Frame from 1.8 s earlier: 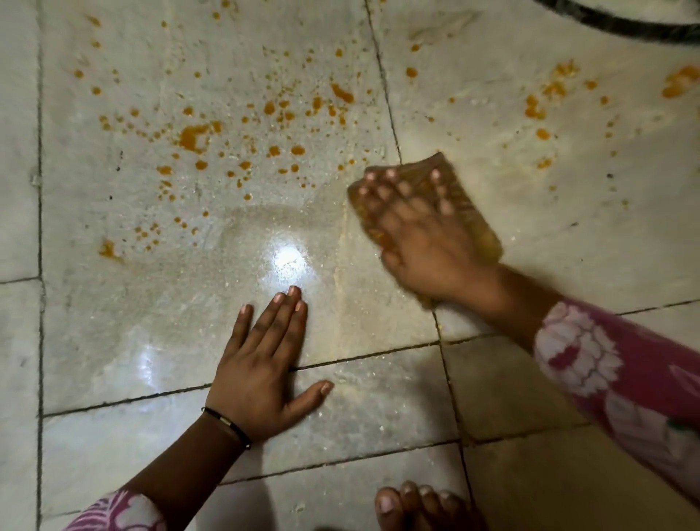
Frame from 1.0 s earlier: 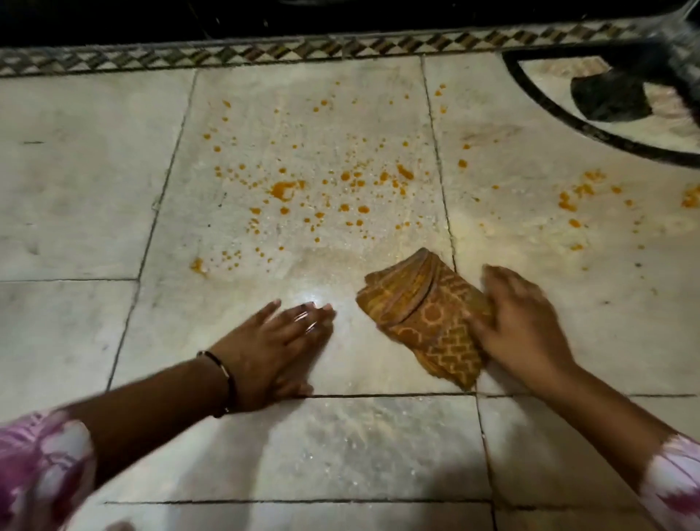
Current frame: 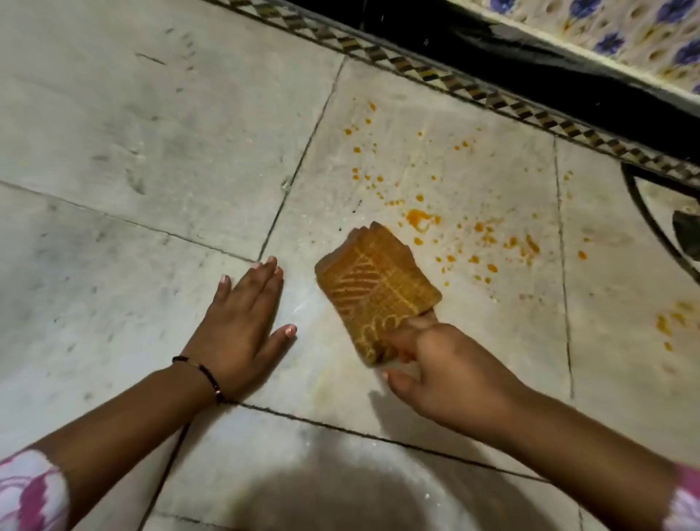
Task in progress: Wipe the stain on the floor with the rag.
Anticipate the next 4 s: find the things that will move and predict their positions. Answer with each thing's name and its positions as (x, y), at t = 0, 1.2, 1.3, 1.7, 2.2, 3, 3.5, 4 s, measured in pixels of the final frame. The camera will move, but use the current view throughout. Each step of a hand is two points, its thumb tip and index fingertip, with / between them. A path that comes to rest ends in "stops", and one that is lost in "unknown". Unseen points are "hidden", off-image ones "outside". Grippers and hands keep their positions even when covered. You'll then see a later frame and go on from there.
mustard-brown patterned rag: (376, 287) (370, 335) (350, 283) (411, 332) (356, 285) (426, 279) (414, 277) (376, 275)
right hand: (382, 367)/(379, 359) (318, 349)/(313, 309) (304, 301)/(291, 265) (373, 354)/(364, 310) (310, 302)/(306, 259) (395, 267)/(400, 230) (383, 264)/(394, 228) (345, 271)/(349, 232)

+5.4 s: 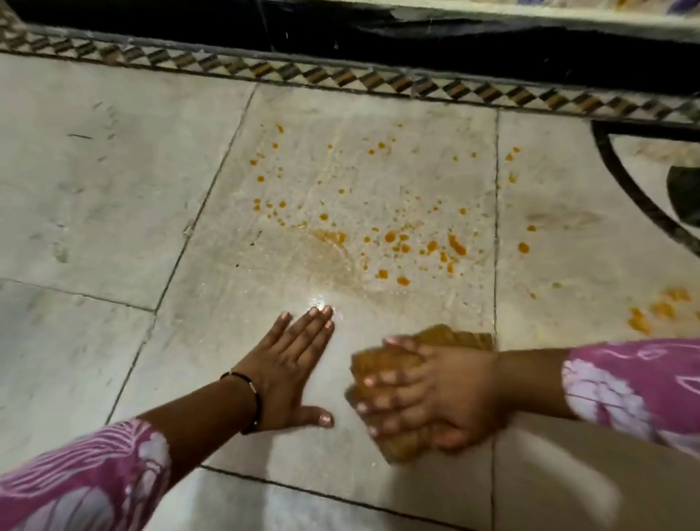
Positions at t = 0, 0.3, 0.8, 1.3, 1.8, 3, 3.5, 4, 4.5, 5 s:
mustard-brown patterned rag: (421, 389) (471, 328) (471, 333) (443, 350) (476, 393) (587, 323) (596, 343) (682, 496) outside (645, 404)
left hand: (340, 414)/(324, 324) (344, 414)/(326, 328) (343, 414)/(326, 326) (346, 411)/(328, 325) (417, 440)/(411, 339) (450, 425)/(422, 338) (449, 423)/(424, 336) (449, 426)/(423, 336) (591, 459)/(591, 372) (566, 445)/(553, 364)
right hand: (425, 433)/(370, 414) (435, 361)/(413, 310) (433, 363)/(414, 314) (411, 385)/(387, 341) (435, 432)/(407, 387) (536, 308)/(550, 268) (546, 329)/(556, 289) (618, 476)/(657, 435) outside/(640, 485) (605, 390)/(628, 351)

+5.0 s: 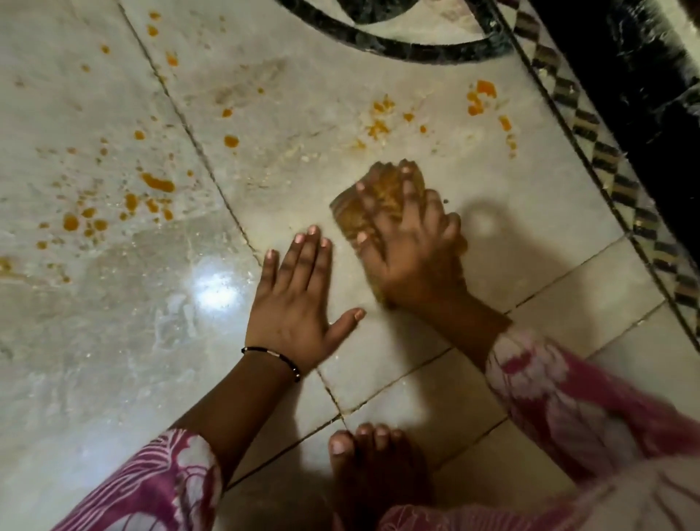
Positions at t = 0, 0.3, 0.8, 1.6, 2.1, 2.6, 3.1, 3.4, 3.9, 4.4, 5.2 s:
mustard-brown patterned rag: (396, 224) (514, 245) (450, 271) (526, 245) (502, 235) (496, 176) (423, 156) (483, 110) (466, 132) (482, 166) (470, 122)
left hand: (359, 302)/(322, 240) (361, 300)/(321, 239) (359, 302)/(325, 237) (362, 304)/(324, 239) (363, 254)/(329, 183) (363, 254)/(330, 188) stops
right hand: (364, 235)/(367, 187) (489, 234)/(509, 192) (426, 287)/(425, 243) (498, 248)/(504, 202) (478, 247)/(477, 217) (476, 186)/(476, 148) (394, 176)/(389, 137) (459, 103)/(462, 78) (448, 147)/(440, 119) (446, 180)/(443, 144) (432, 114)/(437, 82)

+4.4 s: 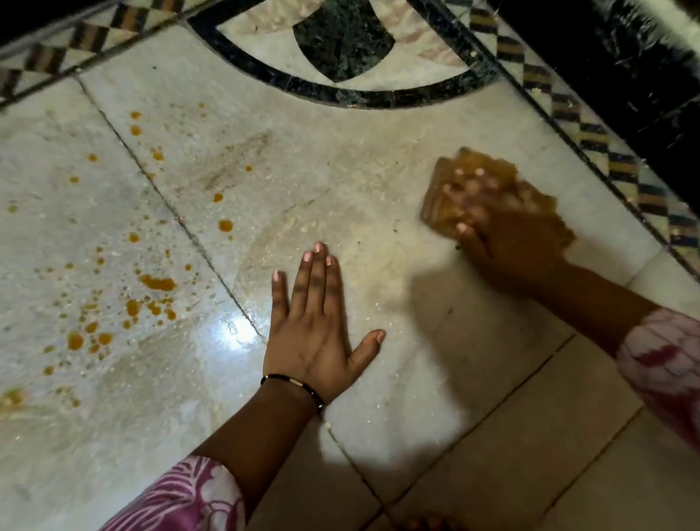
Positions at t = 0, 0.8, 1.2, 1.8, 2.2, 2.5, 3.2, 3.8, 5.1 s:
mustard-brown patterned rag: (490, 206) (468, 159) (534, 212) (461, 221) (326, 226) (313, 152) (262, 134) (296, 261) (126, 435)
left hand: (378, 321)/(327, 254) (380, 323)/(328, 256) (381, 322)/(330, 254) (379, 324)/(329, 256) (333, 346)/(292, 289) (280, 381)/(244, 318) (279, 382)/(245, 320) (193, 477)/(168, 403) outside/(11, 469)
right hand: (454, 226)/(443, 187) (426, 159)/(425, 124) (498, 232)/(496, 185) (428, 253)/(420, 199) (300, 278)/(281, 232) (284, 175)/(275, 130) (224, 170)/(213, 119) (329, 311)/(304, 208) (70, 485)/(98, 389)

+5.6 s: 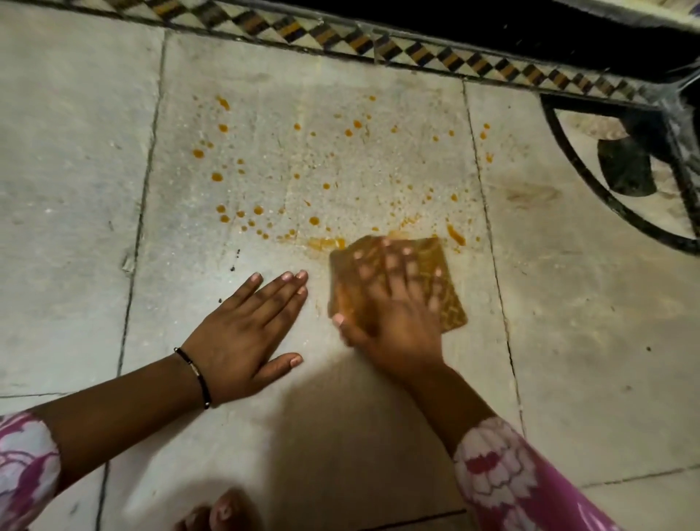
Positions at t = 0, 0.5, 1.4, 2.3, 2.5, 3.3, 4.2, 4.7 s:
mustard-brown patterned rag: (394, 287) (438, 284) (407, 239) (447, 265) (381, 272) (406, 329) (387, 303) (413, 296)
left hand: (301, 350)/(300, 289) (300, 350)/(299, 289) (308, 358)/(284, 272) (307, 354)/(284, 270) (307, 356)/(284, 273) (302, 351)/(256, 278) stops
right hand: (338, 308)/(363, 248) (391, 273)/(410, 235) (375, 247)/(377, 208) (421, 275)/(439, 235) (346, 282)/(358, 240) (380, 345)/(383, 299) (360, 320)/(377, 273) (392, 310)/(407, 269)

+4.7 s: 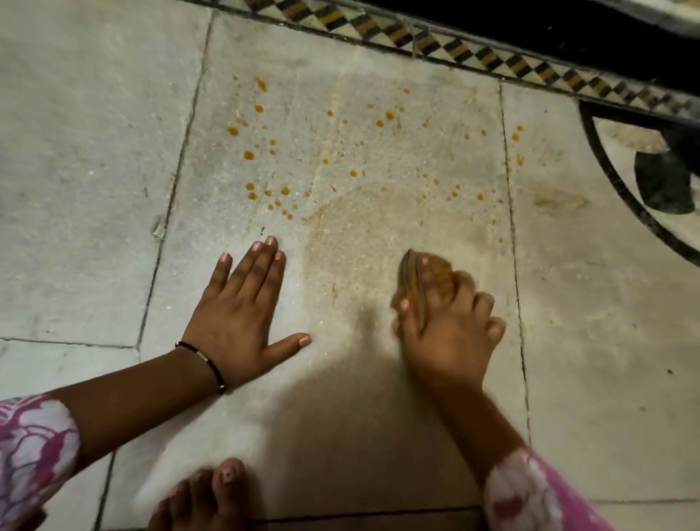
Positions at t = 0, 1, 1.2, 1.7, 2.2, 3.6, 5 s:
mustard-brown patterned rag: (430, 290) (414, 240) (421, 318) (424, 288) (386, 219) (343, 289) (335, 281)
left hand: (311, 328)/(277, 255) (302, 325)/(278, 258) (302, 324)/(276, 258) (296, 323)/(275, 262) (257, 306)/(204, 236) (259, 308)/(206, 234) (257, 312)/(207, 234)
right hand: (408, 302)/(426, 263) (401, 248)/(401, 212) (402, 334)/(405, 291) (411, 301)/(406, 258) (377, 241)/(368, 189) (316, 301)/(296, 253) (310, 298)/(286, 255)

